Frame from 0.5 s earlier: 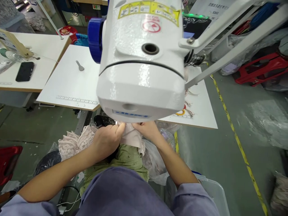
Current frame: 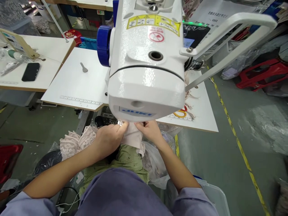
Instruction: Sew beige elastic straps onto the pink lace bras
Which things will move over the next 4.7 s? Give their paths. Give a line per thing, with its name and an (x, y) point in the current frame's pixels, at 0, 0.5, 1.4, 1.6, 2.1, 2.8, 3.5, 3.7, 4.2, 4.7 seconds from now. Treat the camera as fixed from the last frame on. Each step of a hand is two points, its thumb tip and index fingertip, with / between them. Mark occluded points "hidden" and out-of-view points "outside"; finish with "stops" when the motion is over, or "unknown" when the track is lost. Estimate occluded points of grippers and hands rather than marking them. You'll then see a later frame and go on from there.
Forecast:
pink lace bra with beige strap: (133, 135) (129, 135) (112, 147) (116, 145) (119, 149) (132, 148) (129, 149) (126, 151) (122, 150) (120, 152)
red and yellow scissors: (181, 112) (181, 112) (181, 112) (181, 112) (181, 112) (175, 109) (185, 129) (160, 165) (125, 156) (128, 161)
left hand: (118, 130)/(125, 124) (119, 129)/(116, 127) (99, 138)/(99, 140) (106, 140)/(108, 143) (110, 143)/(113, 147) (122, 141)/(118, 148) (120, 140)/(120, 146) (118, 141)/(119, 147) (115, 145)/(116, 150) (116, 142)/(116, 149)

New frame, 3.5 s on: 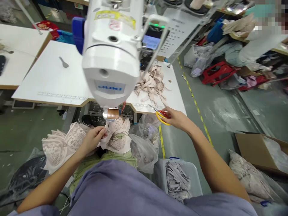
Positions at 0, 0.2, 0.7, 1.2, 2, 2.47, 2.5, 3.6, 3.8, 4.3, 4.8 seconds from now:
pink lace bra with beige strap: (116, 136) (113, 137) (109, 137) (107, 139) (110, 137) (112, 137) (112, 137) (118, 121) (119, 121) (119, 121) (116, 121)
red and yellow scissors: (161, 115) (143, 145) (113, 140) (116, 144) (136, 127) (143, 102) stops
left hand: (107, 128)/(107, 135) (105, 129)/(107, 136) (102, 133)/(104, 138) (103, 131)/(104, 137) (98, 127)/(100, 127) (99, 127)/(100, 129) (101, 128)/(101, 131) (110, 117)/(112, 115) (110, 117)/(111, 115) (110, 117)/(112, 114) (106, 117)/(108, 115)
right hand: (160, 119)/(161, 114) (144, 145)/(142, 135) (117, 146)/(115, 137) (119, 151)/(117, 140) (136, 129)/(138, 123) (131, 116)/(130, 114) (127, 123)/(126, 119) (118, 105)/(120, 107) (117, 104)/(120, 107) (119, 105)/(119, 106) (117, 106)/(116, 100)

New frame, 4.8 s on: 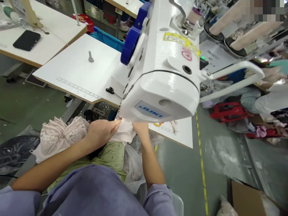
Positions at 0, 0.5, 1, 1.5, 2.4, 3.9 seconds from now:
pink lace bra with beige strap: (124, 131) (125, 132) (127, 132) (125, 136) (119, 147) (123, 150)
left hand: (117, 125)/(118, 122) (118, 125)/(119, 123) (120, 126)/(121, 124) (116, 128)/(119, 126) (115, 144)/(113, 145) (112, 161)/(116, 159)
right hand: (130, 115)/(129, 109) (132, 116)/(129, 115) (134, 116)/(134, 117) (135, 122)/(131, 122) (119, 164)/(113, 165) unknown

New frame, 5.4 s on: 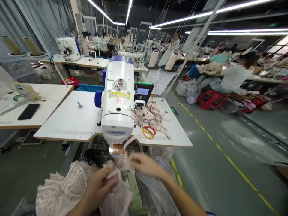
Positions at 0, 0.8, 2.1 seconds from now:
pink lace bra with beige strap: (117, 189) (114, 184) (122, 173)
right hand: (133, 162)/(133, 163) (156, 153)/(150, 154) (128, 151)/(125, 153)

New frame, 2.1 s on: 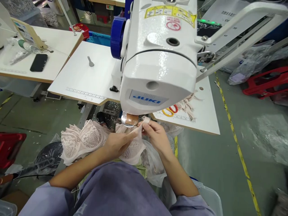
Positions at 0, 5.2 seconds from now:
pink lace bra with beige strap: (132, 144) (136, 126)
left hand: (130, 140)/(135, 134) (128, 125)/(125, 113)

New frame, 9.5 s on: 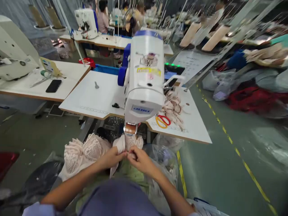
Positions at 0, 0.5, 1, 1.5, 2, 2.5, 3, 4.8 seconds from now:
pink lace bra with beige strap: (126, 147) (125, 143) (125, 142) (126, 143) (128, 144) (129, 142) (129, 145) (124, 145)
left hand: (128, 154)/(127, 156) (126, 145)/(126, 146) (127, 148)/(125, 152) unknown
right hand: (129, 156)/(129, 154) (130, 150)/(127, 149) (128, 148)/(128, 150) (132, 152)/(131, 153) (132, 154)/(131, 155) (136, 149)/(133, 149) (137, 153)/(135, 152) (129, 151)/(131, 152)

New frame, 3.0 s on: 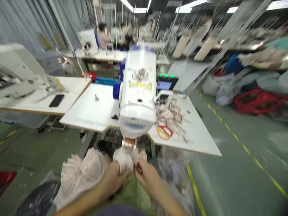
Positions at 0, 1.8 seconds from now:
left hand: (130, 168)/(132, 166) (123, 169)/(123, 170)
right hand: (138, 168)/(136, 167) (129, 167)/(131, 167)

